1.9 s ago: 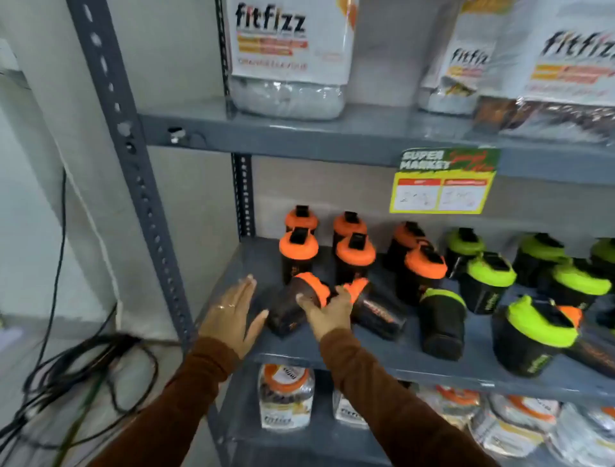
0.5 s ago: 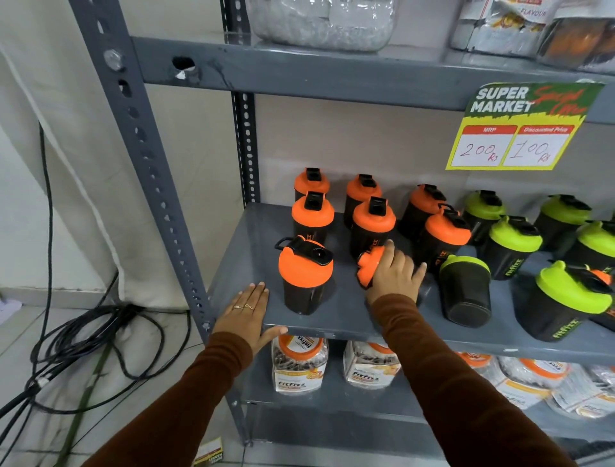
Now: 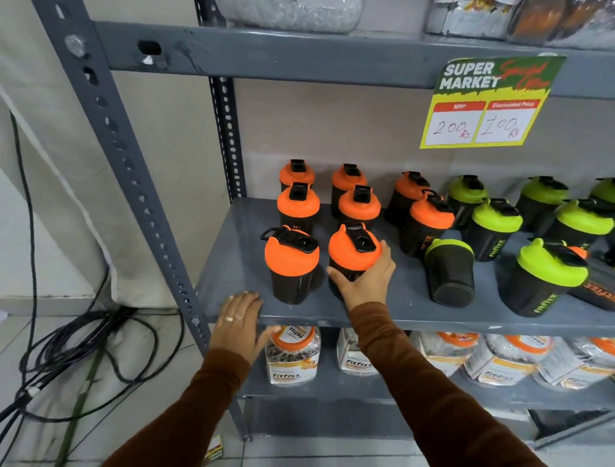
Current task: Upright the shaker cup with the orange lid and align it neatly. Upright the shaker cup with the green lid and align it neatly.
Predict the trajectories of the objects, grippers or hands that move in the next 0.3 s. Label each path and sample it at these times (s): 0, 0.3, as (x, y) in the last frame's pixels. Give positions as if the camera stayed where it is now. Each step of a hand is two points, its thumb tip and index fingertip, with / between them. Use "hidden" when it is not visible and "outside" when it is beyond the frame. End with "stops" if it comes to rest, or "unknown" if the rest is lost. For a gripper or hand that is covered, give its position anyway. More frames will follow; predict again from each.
black shaker cup with orange lid: (354, 258) (338, 262)
left hand: (282, 315)/(257, 314) (340, 334)/(330, 322)
right hand: (328, 271)/(381, 242) (389, 256)/(426, 241)

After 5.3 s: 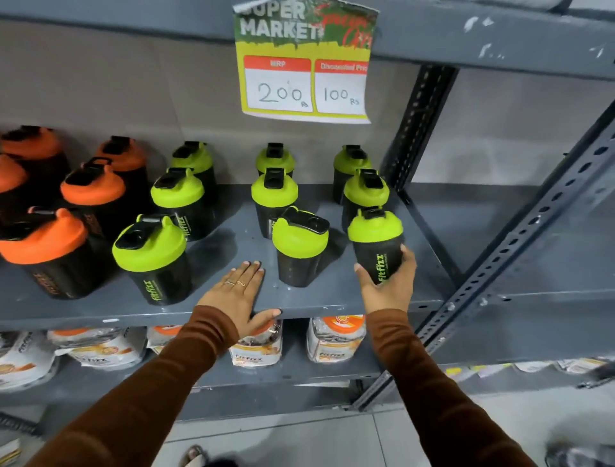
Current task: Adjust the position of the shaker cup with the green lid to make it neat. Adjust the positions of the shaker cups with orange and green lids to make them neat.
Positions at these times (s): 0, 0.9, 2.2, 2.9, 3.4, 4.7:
black shaker cup with green lid: (299, 247) (286, 244) (277, 259) stops
black shaker cup with green lid: (377, 244) (385, 248) (386, 259) stops
left hand: (278, 310)/(261, 261) (296, 279)/(262, 239) (290, 302)/(249, 254) (289, 302)/(250, 255) (282, 315)/(247, 259) (77, 311)/(39, 252)
right hand: (356, 266)/(397, 246) (353, 282)/(406, 244) (362, 303)/(404, 258) (364, 300)/(402, 260) (339, 305)/(388, 283) (141, 302)/(194, 266)

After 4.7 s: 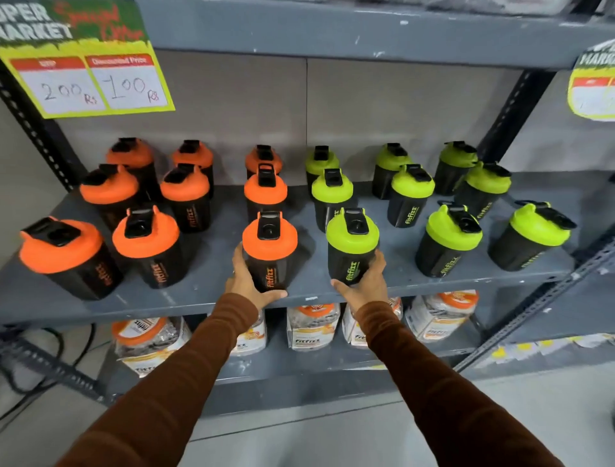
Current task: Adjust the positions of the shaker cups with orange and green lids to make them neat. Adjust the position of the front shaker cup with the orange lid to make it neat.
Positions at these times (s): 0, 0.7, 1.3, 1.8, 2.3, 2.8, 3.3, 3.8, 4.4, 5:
black shaker cup with orange lid: (70, 257) (70, 257) (70, 257) (80, 252) (87, 257) (86, 261) stops
black shaker cup with orange lid: (150, 246) (150, 246) (150, 246) (161, 246) (167, 252) (167, 256) stops
left hand: (286, 292)/(244, 244) (284, 291)/(239, 244) (116, 295)/(74, 291) (114, 278)/(54, 248) (114, 296)/(68, 250) (107, 305)/(73, 253) (105, 306)/(76, 257) stops
right hand: (330, 283)/(367, 251) (330, 284)/(367, 249) (150, 282)/(184, 247) (145, 282)/(191, 245) (149, 292)/(193, 255) (152, 303)/(194, 258) stops

